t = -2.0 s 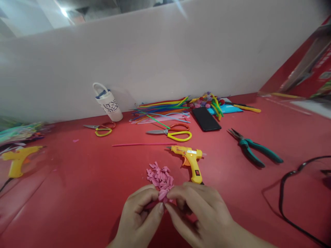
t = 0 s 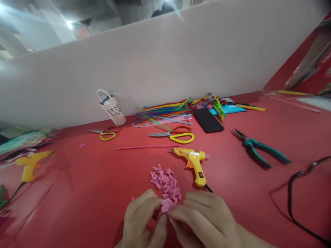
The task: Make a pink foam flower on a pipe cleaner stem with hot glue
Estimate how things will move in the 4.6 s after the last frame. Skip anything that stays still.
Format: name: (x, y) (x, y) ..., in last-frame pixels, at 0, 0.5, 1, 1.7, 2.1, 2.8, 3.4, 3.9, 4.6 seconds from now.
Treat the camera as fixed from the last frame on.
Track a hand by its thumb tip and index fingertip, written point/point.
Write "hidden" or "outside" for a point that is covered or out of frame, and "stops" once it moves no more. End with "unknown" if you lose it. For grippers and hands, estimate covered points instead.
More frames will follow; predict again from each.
pink foam flower on pipe cleaner stem: (167, 206) (167, 200) (166, 199) (169, 196) (169, 197) (164, 192) (168, 194) (167, 193) (166, 192)
left hand: (163, 209)/(169, 217) (164, 205)/(167, 218) (164, 205)/(166, 217) (168, 203)/(163, 218) (169, 203)/(161, 217) (163, 196)/(167, 211) (166, 199)/(169, 212) stops
right hand: (181, 213)/(173, 215) (179, 204)/(174, 212) (180, 204)/(174, 210) (177, 204)/(177, 208) (178, 204)/(178, 211) (181, 187)/(180, 201) (178, 196)/(179, 201) (180, 196)/(175, 202) (182, 201)/(172, 202)

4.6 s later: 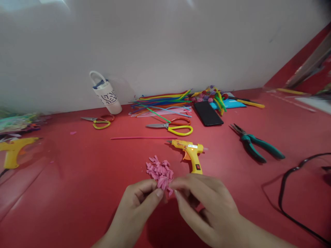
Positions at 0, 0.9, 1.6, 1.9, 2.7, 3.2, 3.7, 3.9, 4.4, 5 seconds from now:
pink foam flower on pipe cleaner stem: (162, 183) (154, 175) (169, 205) (173, 221) (163, 216) (164, 214) (162, 211) (160, 210) (158, 206) (161, 194)
left hand: (163, 190)/(165, 204) (157, 178)/(164, 183) (169, 215)/(169, 192) (166, 226)/(164, 198) (166, 231)/(161, 204) (164, 226)/(162, 215) (163, 221)/(167, 202) (161, 217)/(169, 202) (155, 211)/(165, 201) (160, 206)/(165, 201)
right hand: (180, 193)/(170, 194) (169, 184)/(171, 190) (164, 204)/(160, 210) (173, 209)/(161, 217) (159, 217)/(156, 226) (158, 213)/(159, 224) (162, 210)/(157, 221) (162, 208)/(155, 216) (164, 206)/(155, 210) (160, 204)/(159, 212)

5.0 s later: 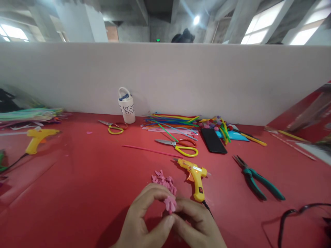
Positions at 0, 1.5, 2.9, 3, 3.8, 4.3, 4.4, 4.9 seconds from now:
pink foam flower on pipe cleaner stem: (170, 205) (172, 218) (180, 228) (180, 228) (179, 226) (175, 219) stops
left hand: (169, 215)/(176, 209) (173, 219)/(173, 228) (181, 234)/(175, 241) (181, 233)/(174, 242) (179, 230)/(179, 238) (172, 221)/(173, 231) (173, 221)/(174, 231) (173, 218)/(172, 231)
right hand: (168, 214)/(165, 223) (189, 216)/(182, 226) (195, 218)/(181, 223) (194, 218)/(180, 222) (195, 218)/(186, 223) (191, 216)/(186, 225) (191, 216)/(186, 226) (190, 219)/(188, 228)

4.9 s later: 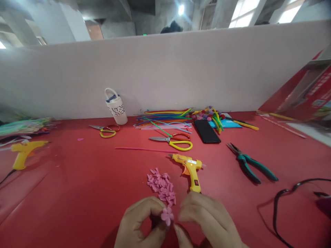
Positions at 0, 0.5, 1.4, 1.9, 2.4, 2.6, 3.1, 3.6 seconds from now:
pink foam flower on pipe cleaner stem: (167, 216) (167, 214) (163, 199) (157, 186) (156, 182) (147, 163) (159, 165) (152, 164)
left hand: (166, 217)/(166, 230) (162, 218)/(166, 228) (169, 209)/(167, 214) (159, 190)/(159, 197) (158, 189)/(156, 194) (152, 175)/(151, 172) (162, 172)/(160, 176) (157, 174)/(156, 174)
right hand: (182, 216)/(179, 226) (177, 214)/(180, 229) (183, 203)/(183, 218) (193, 173)/(198, 183) (190, 169)/(195, 173) (187, 166)/(188, 169) (158, 196)/(160, 193) (181, 172)/(188, 182)

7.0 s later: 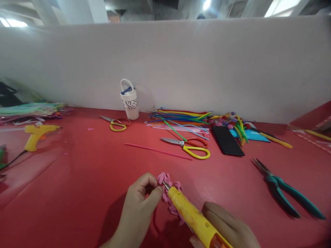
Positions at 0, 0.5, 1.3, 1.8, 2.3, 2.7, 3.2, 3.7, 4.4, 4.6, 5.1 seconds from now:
pink foam flower on pipe cleaner stem: (163, 180) (164, 180) (159, 175) (167, 182) (174, 191) (177, 192) (175, 190) (180, 204) (183, 207) (183, 208) (187, 215)
small pink foam petal: hidden hidden hidden hidden (181, 205) (182, 205) (183, 199) (184, 210) (186, 210) hidden hidden
left hand: (160, 189)/(156, 196) (159, 189)/(157, 195) (159, 181)/(153, 189) (169, 187)/(165, 197) (174, 195)/(170, 205) (180, 201)/(182, 205) (179, 201)/(176, 203) (172, 211)/(173, 217) (178, 214)/(175, 219) (176, 212)/(172, 218) (182, 217)/(179, 230)

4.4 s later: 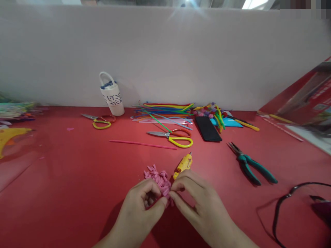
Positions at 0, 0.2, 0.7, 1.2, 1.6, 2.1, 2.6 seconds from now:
pink foam flower on pipe cleaner stem: (165, 192) (166, 193) (167, 198) (169, 199) stops
left hand: (161, 199)/(158, 204) (159, 198)/(155, 204) (163, 200)/(159, 212) (163, 204)/(160, 214) (163, 206)/(161, 217) stops
right hand: (175, 191)/(175, 197) (181, 193)/(179, 198) (181, 201)/(175, 204) (185, 205)/(179, 211) (185, 206)/(176, 211) (184, 207)/(177, 211) (184, 204)/(175, 208)

